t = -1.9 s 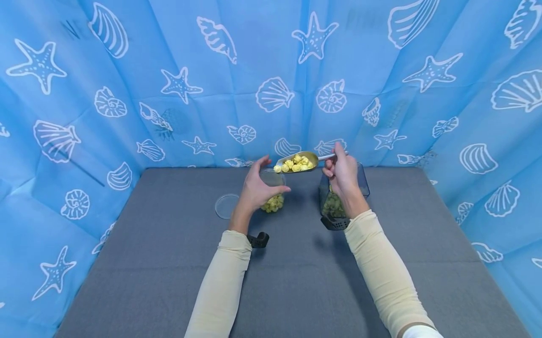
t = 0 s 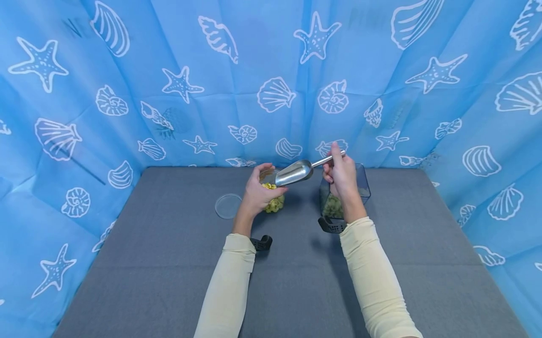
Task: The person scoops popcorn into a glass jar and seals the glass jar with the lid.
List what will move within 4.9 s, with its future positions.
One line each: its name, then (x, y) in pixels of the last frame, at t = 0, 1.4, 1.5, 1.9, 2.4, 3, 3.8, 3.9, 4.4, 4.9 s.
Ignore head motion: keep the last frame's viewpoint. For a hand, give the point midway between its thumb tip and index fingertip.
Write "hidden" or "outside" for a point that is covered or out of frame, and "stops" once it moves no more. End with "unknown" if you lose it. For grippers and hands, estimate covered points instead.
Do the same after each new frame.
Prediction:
metal scoop: (300, 170) (315, 153) (318, 152) (337, 150) (355, 153) (362, 164) (347, 175) (346, 176) (342, 180) (341, 182)
left hand: (284, 176) (296, 165) (298, 164) (312, 163) (331, 170) (343, 173) (347, 175) stops
right hand: (336, 149) (353, 141) (356, 139) (377, 136) (395, 134) (395, 137) (361, 152) (359, 153) (351, 161) (352, 162)

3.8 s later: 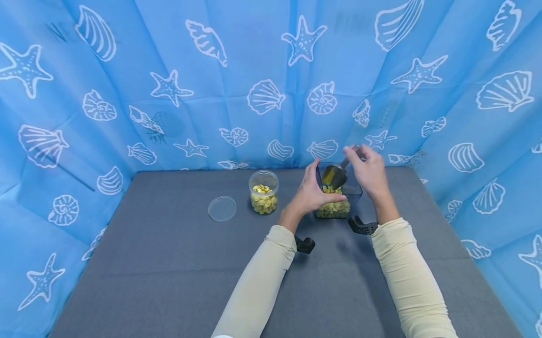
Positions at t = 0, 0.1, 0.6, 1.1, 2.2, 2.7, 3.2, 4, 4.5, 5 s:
metal scoop: (337, 175) (336, 175) (333, 180) (332, 181) (334, 184) (333, 186) (332, 185) (332, 185) (337, 182) (340, 180)
right hand: (351, 151) (348, 153) (341, 161) (342, 162) (343, 163) (341, 165) (343, 162) (345, 159) (358, 153) (362, 151)

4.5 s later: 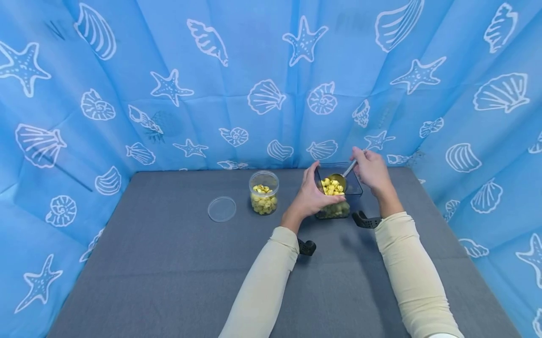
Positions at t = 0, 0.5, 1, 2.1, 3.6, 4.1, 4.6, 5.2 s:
metal scoop: (337, 182) (340, 180) (339, 178) (341, 173) (347, 171) (353, 169) (352, 167) (346, 157)
left hand: (336, 176) (336, 176) (336, 176) (336, 177) (337, 177) (336, 178) (336, 176) (326, 165)
right hand: (358, 153) (362, 151) (360, 150) (366, 145) (377, 145) (382, 146) (384, 145) (382, 138)

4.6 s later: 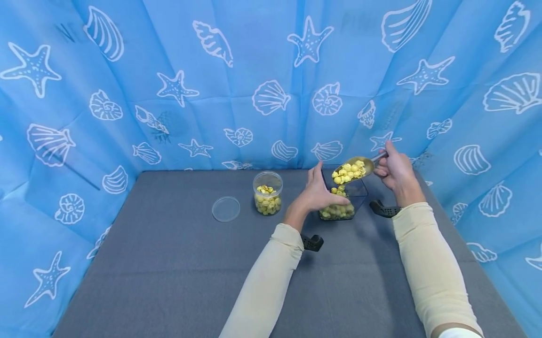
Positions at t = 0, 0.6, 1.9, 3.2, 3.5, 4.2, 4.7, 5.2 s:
metal scoop: (357, 168) (351, 158) (309, 159) (296, 172) stops
left hand: (341, 177) (331, 166) (288, 161) (280, 177) stops
right hand: (390, 146) (388, 139) (348, 145) (334, 153) stops

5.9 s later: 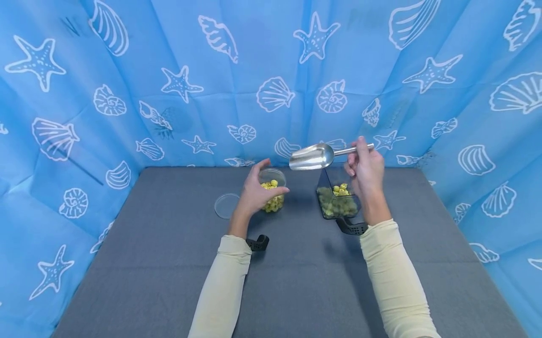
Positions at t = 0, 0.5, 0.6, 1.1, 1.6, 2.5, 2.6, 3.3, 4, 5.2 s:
metal scoop: (318, 156) (342, 152) (345, 154) (358, 160) (346, 174) (341, 178) stops
left hand: (284, 172) (293, 158) (299, 158) (329, 169) (340, 179) (346, 175) stops
right hand: (360, 141) (383, 136) (385, 136) (393, 138) (366, 149) (358, 157) stops

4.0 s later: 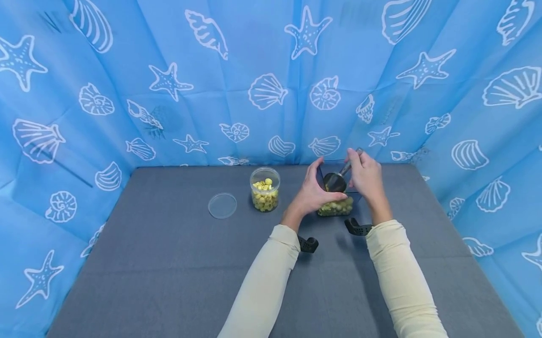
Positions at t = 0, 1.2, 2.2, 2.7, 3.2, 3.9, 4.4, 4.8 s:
metal scoop: (336, 180) (337, 181) (345, 171) (348, 167) (347, 171) (349, 168) (355, 166) (356, 166)
right hand: (352, 156) (353, 155) (378, 153) (386, 152) (383, 154) (381, 148) (387, 147) (390, 149)

